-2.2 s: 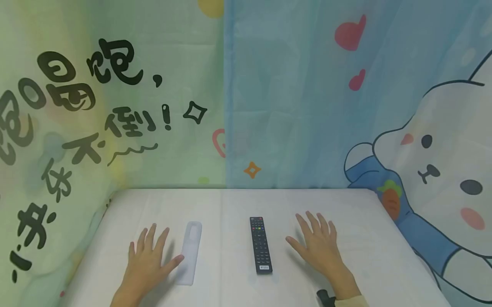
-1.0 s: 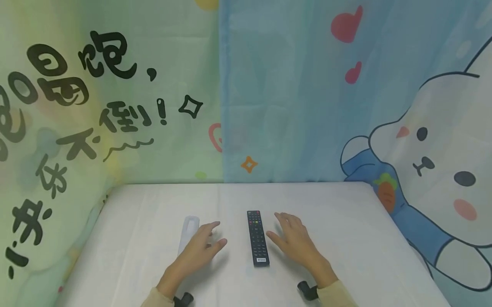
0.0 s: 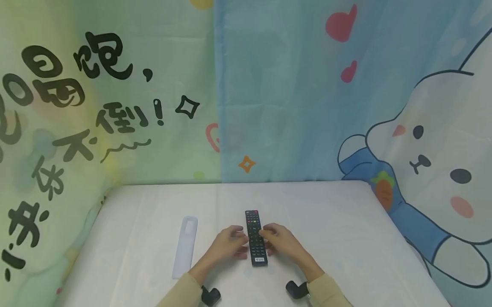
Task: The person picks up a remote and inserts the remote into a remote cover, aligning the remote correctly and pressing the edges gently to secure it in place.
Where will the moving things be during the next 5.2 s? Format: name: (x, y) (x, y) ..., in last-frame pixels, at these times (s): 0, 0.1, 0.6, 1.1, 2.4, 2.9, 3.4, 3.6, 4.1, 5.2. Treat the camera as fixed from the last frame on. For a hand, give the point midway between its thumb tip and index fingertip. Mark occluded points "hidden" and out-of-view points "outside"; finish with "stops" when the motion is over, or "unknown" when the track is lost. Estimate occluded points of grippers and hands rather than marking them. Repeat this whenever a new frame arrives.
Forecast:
black remote control: (256, 238) (257, 238) (256, 239) (250, 234) (239, 230) (240, 222) (240, 222) (238, 224) (233, 235) (237, 230)
left hand: (263, 227) (264, 228) (263, 229) (258, 225) (248, 223) stops
right hand: (277, 223) (276, 225) (275, 229) (271, 224) (259, 221) (259, 217) (260, 216) (259, 218) (257, 224) (262, 211)

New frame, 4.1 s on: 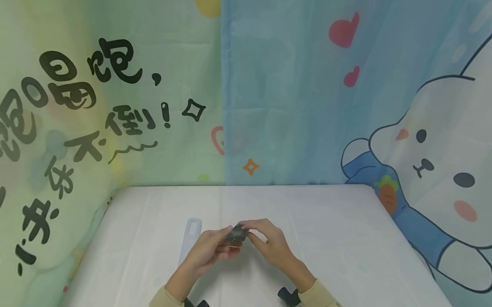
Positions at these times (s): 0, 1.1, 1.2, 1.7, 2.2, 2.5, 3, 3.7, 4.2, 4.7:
black remote control: (237, 236) (241, 231) (241, 232) (243, 235) (242, 237) (240, 232) (232, 218) (214, 205) (209, 204) (205, 206)
translucent remote cover: (188, 246) (188, 246) (188, 246) (188, 246) (188, 246) (188, 246) (188, 246) (188, 246) (188, 246) (180, 241)
left hand: (252, 226) (253, 225) (253, 225) (255, 228) (253, 231) (239, 230) (211, 223) (204, 220) stops
right hand: (260, 225) (265, 213) (265, 213) (262, 218) (261, 218) (259, 214) (253, 202) (237, 191) (231, 191) (227, 193)

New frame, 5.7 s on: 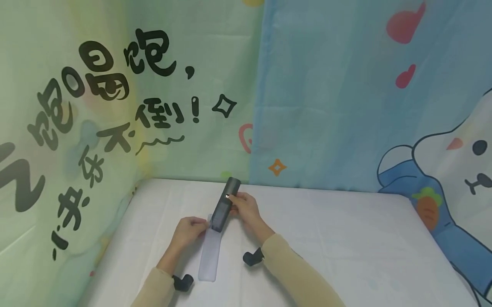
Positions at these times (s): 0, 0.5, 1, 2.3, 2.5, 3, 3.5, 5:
black remote control: (225, 205) (229, 204) (240, 204) (254, 209) (250, 206) stops
translucent remote cover: (211, 248) (216, 256) (241, 269) (290, 283) (286, 278) (284, 275) (279, 279) (275, 284)
left hand: (226, 219) (234, 219) (248, 224) (269, 231) (267, 230) (269, 229) (269, 229) (263, 230)
right hand: (248, 193) (251, 191) (262, 191) (285, 216) (281, 230) (278, 236) (276, 236) (276, 241)

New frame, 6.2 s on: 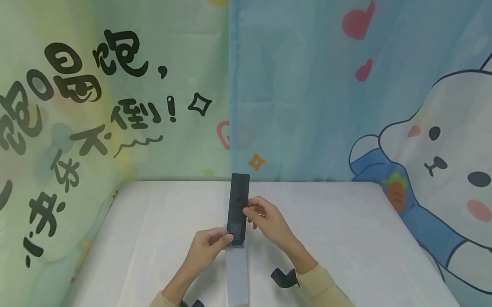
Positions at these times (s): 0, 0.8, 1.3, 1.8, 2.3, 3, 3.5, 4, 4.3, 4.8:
black remote control: (238, 209) (237, 213) (234, 217) (235, 218) (238, 217) (237, 221) (235, 217) (227, 210) (224, 208) (228, 211)
translucent remote cover: (237, 268) (237, 270) (233, 271) (235, 270) (235, 270) (237, 270) (230, 264) (226, 259) stops
left hand: (250, 228) (251, 230) (250, 227) (250, 228) (247, 230) (247, 228) (250, 225) (245, 220) (242, 218) (246, 221)
right hand: (259, 204) (256, 206) (254, 210) (254, 202) (255, 199) (253, 204) (252, 201) (257, 208) (254, 231) (257, 235)

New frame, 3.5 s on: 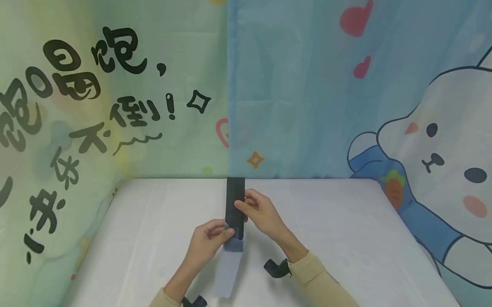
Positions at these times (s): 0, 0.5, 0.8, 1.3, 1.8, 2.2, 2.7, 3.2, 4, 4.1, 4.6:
black remote control: (234, 214) (226, 207) (223, 205) (227, 208) (228, 209) (226, 206) (223, 204) (235, 210) (230, 210) stops
translucent remote cover: (230, 260) (226, 255) (223, 253) (223, 255) (229, 257) (231, 252) (223, 253) (233, 257) (223, 253) stops
left hand: (250, 222) (244, 217) (241, 215) (245, 218) (247, 217) (245, 216) (241, 214) (247, 220) stops
right hand: (252, 198) (256, 205) (253, 228) (256, 232) (257, 223) (253, 219) (251, 214) (251, 198) (247, 200) stops

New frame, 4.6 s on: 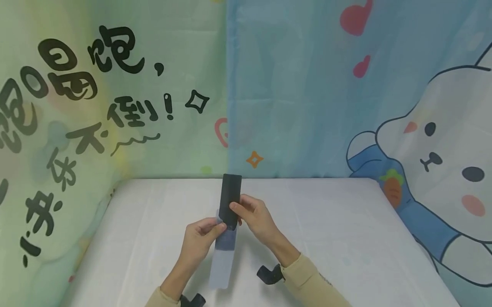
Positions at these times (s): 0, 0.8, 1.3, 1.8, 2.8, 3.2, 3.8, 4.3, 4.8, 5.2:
black remote control: (228, 211) (223, 215) (223, 214) (222, 206) (245, 204) (243, 210) (242, 213) (239, 211) (236, 210) (234, 208)
translucent remote cover: (224, 251) (217, 257) (226, 256) (230, 246) (246, 244) (244, 246) (243, 245) (238, 243) (236, 241) (234, 240)
left hand: (243, 219) (241, 221) (244, 220) (244, 213) (252, 208) (251, 203) (249, 205) (255, 216) (254, 212) (253, 209)
right hand: (247, 203) (250, 231) (251, 215) (251, 213) (260, 182) (257, 188) (257, 192) (255, 190) (263, 195) (261, 213)

